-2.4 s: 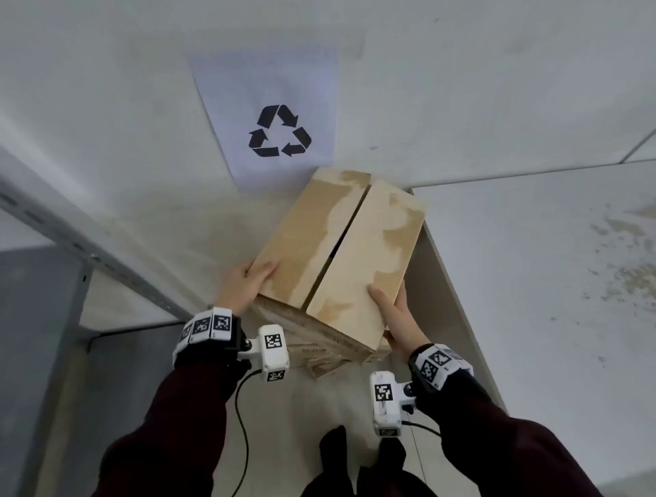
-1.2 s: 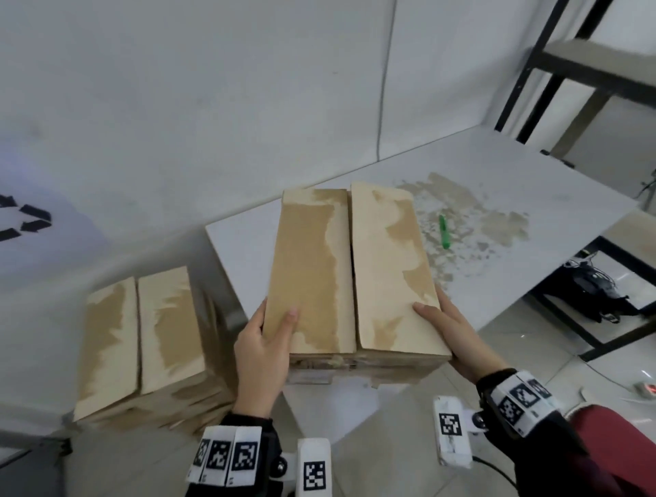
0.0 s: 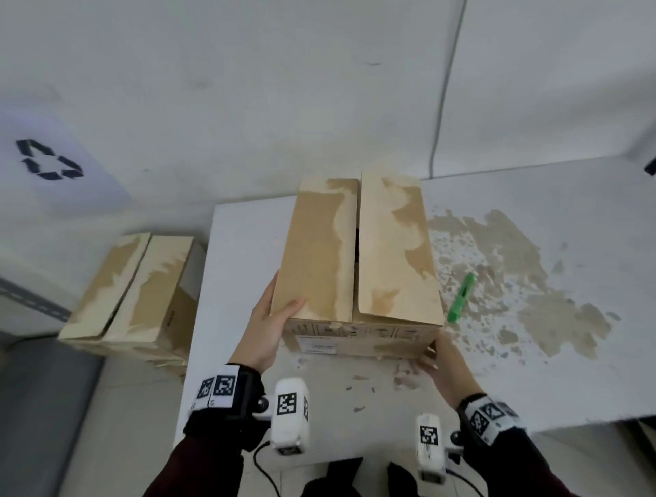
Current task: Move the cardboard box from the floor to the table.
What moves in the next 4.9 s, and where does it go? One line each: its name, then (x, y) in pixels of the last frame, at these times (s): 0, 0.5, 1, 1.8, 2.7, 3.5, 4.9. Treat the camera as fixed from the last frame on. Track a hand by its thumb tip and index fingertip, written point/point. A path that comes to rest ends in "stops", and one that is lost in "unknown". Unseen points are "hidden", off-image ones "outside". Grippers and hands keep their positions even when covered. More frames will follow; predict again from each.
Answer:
brown cardboard box: (361, 266) (410, 242) (363, 237) (311, 263) stops
green utility knife: (461, 297) (461, 297) (461, 297) (461, 297) (451, 256) (303, 189) (334, 315)
left hand: (304, 295)/(290, 267) (338, 277)/(321, 251) (297, 288)/(305, 286) (320, 292)/(309, 264) (327, 299)/(319, 275) (291, 296)/(294, 269) (291, 293)/(293, 269)
right hand: (431, 332)/(414, 331) (491, 264)/(478, 266) (383, 300)/(408, 234) (352, 298)/(344, 293) (452, 272)/(449, 265) (307, 188)/(305, 195) (346, 315)/(331, 308)

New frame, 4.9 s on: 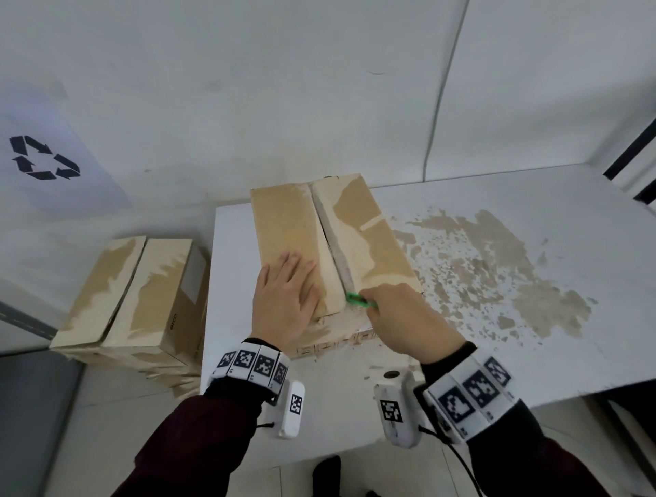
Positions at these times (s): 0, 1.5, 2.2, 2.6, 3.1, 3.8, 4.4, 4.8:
green utility knife: (363, 301) (378, 328) (369, 338) (378, 323) (366, 316) (369, 309) (372, 301) (365, 304)
left hand: (316, 284)/(313, 263) (333, 291)/(343, 284) (355, 274)/(347, 280) (345, 269)/(339, 284) (359, 274)/(348, 289) (353, 261)/(355, 270) stops
right hand: (375, 301)/(358, 296) (386, 335)/(373, 318) (372, 343)/(356, 322) (389, 333)/(366, 307) (383, 348)/(364, 315) (387, 329)/(367, 297) (389, 312)/(368, 288) (384, 316)/(362, 292)

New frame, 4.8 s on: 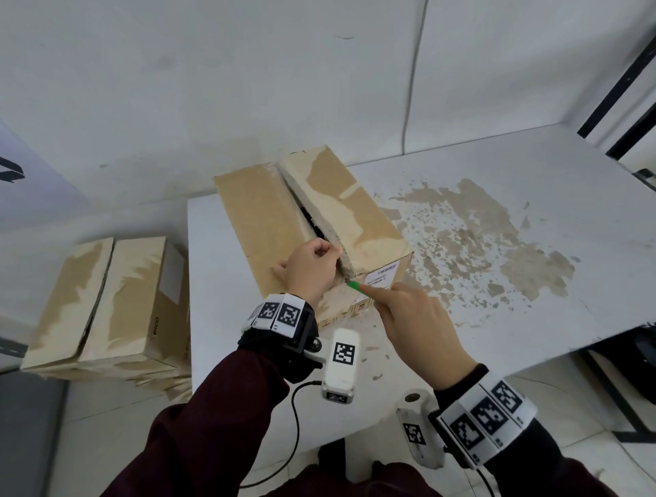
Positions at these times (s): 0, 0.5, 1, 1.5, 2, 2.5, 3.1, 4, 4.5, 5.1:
brown cardboard box: (313, 232) (313, 232) (358, 245) (387, 251) (405, 254) (436, 244) stops
green utility knife: (358, 288) (390, 281) (488, 221) (497, 239) (531, 236) (537, 247) (556, 265) (568, 245) (542, 255) (558, 248)
left hand: (344, 241)/(344, 253) (334, 238)/(339, 252) (326, 262)/(318, 266) (401, 244)/(391, 226) (420, 247)/(395, 250) (412, 242)/(401, 250) (413, 241)/(403, 249) (420, 241)/(403, 253) (414, 231)/(407, 249) (414, 232)/(410, 244)
right hand: (378, 298)/(353, 276) (405, 282)/(382, 264) (471, 228)/(461, 230) (468, 260)/(460, 269) (474, 248)/(459, 240) (471, 255)/(456, 256) (491, 269)/(479, 268) (506, 250)/(488, 246) (481, 266)/(463, 255) (497, 263)/(481, 247)

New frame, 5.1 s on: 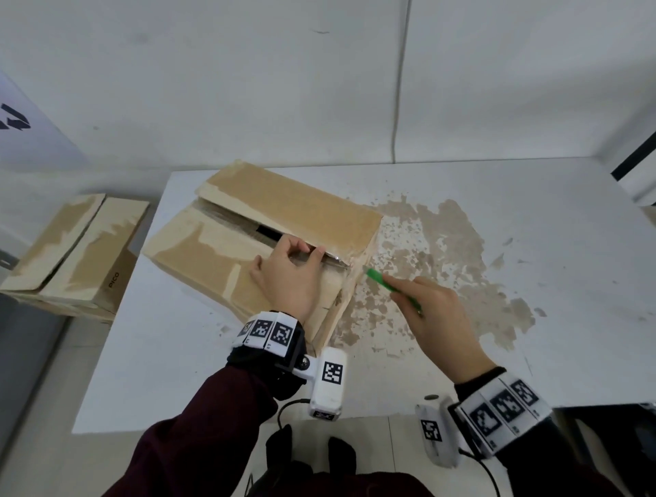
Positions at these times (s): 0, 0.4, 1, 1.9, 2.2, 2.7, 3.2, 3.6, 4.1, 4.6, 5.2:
brown cardboard box: (266, 250) (266, 250) (268, 249) (285, 258) (276, 269) (275, 269) (279, 264) (291, 298) (270, 266) (260, 251) (271, 232)
green utility knife: (391, 288) (382, 282) (419, 274) (464, 315) stops
left hand: (322, 242)/(309, 253) (322, 243)/(315, 252) (331, 246)/(321, 247) (330, 316)/(304, 275) (303, 291)/(274, 266) (232, 277)/(217, 274) (204, 285)/(217, 265) (232, 291)/(217, 268) (307, 240)/(290, 232) (288, 191)/(321, 171) (292, 172)/(296, 150)
right hand: (394, 293)/(381, 272) (386, 284)/(374, 267) (413, 279)/(410, 266) (314, 297)/(320, 253) (344, 245)/(335, 208) (401, 255)/(396, 255) (335, 209)/(342, 225) (393, 344)/(378, 266) (375, 303)/(375, 286) (373, 285)/(381, 240) (377, 274)/(381, 239)

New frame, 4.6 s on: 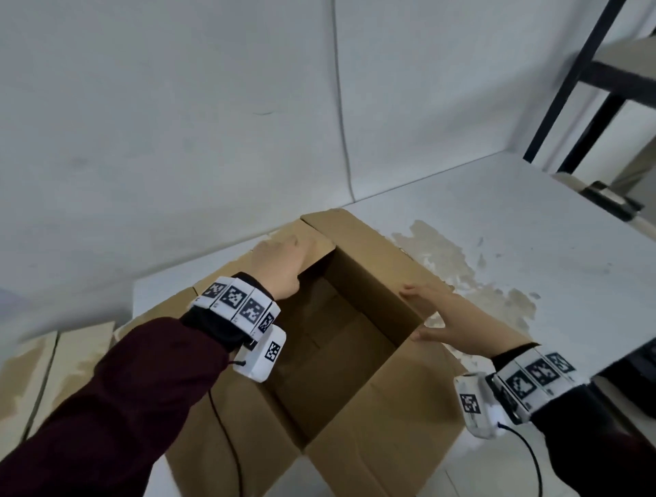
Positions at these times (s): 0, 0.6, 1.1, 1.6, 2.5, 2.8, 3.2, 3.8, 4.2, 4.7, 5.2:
brown cardboard box: (313, 354) (312, 335) (303, 328) (325, 326) (356, 340) (360, 336) (339, 353) (332, 340) (329, 330) (328, 334) (322, 335)
left hand: (288, 269)/(312, 239) (276, 245)/(271, 222) (378, 288)/(360, 270) (416, 347)/(410, 340) (372, 448)/(374, 458) (444, 341)/(385, 318) (400, 338)/(355, 303) (371, 345)/(340, 315) (349, 289)/(331, 265) (373, 359)/(333, 332) (360, 373)/(330, 346)
right hand: (408, 334)/(396, 287) (406, 321)/(397, 287) (410, 317)/(419, 337) (467, 341)/(448, 336) (449, 339)/(408, 330) (476, 293)/(446, 280) (387, 328)/(354, 320) (436, 306)/(435, 308) (438, 308)/(434, 312) (420, 335)/(410, 299) (374, 370)/(369, 334)

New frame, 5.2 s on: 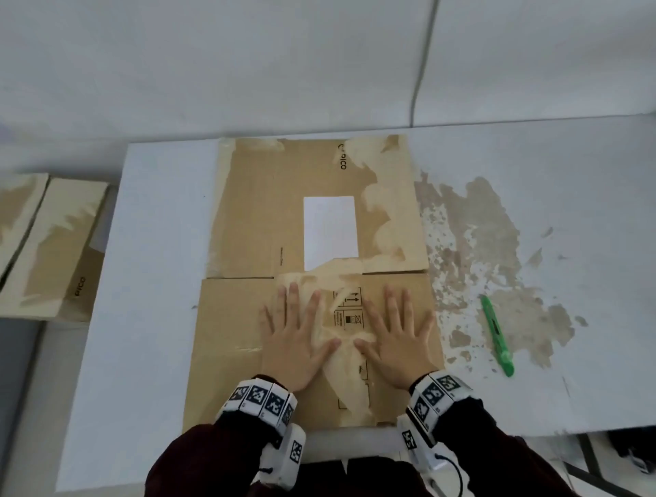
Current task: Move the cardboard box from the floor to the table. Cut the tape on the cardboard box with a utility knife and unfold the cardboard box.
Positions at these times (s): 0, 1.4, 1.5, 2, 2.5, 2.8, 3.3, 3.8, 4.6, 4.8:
brown cardboard box: (313, 279) (313, 276) (313, 283) (357, 286) (636, 253) outside outside outside hidden hidden
left hand: (338, 335)/(317, 293) (261, 266)/(210, 247) (258, 275)/(204, 262) (258, 262)/(234, 268) (517, 208)/(492, 200) (580, 211)/(562, 208) (553, 244)/(520, 226) (523, 314)/(529, 311) outside outside
right hand: (355, 337)/(365, 296) (396, 271)/(429, 258) (399, 267)/(421, 262) (471, 252)/(469, 257) outside outside outside outside/(649, 286) outside outside

